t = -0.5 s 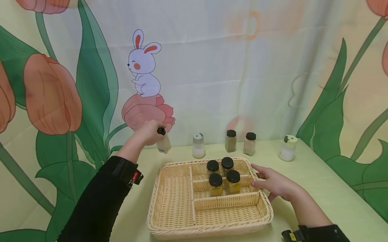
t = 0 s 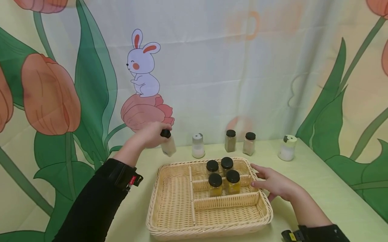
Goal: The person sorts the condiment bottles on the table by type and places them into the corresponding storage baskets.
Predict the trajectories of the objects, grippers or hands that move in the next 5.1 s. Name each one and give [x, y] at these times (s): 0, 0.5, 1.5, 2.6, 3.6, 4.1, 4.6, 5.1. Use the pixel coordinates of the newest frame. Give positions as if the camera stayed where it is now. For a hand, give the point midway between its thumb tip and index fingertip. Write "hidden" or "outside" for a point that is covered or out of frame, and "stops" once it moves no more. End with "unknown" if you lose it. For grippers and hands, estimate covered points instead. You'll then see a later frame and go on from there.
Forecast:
black-lidded jar of pale powder: [168, 143] [174, 147] [189, 161] [207, 185] [216, 197] [217, 206] [218, 209] [219, 210]
left hand: [171, 134] [177, 138] [191, 154] [209, 179] [218, 190] [219, 199] [220, 201] [220, 202]

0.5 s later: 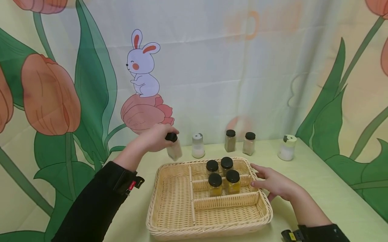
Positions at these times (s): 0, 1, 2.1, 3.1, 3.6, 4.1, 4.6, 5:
black-lidded jar of pale powder: [173, 147] [188, 161] [206, 185] [216, 197] [217, 206] [218, 209] stops
left hand: [177, 138] [191, 153] [209, 178] [218, 190] [218, 199] stops

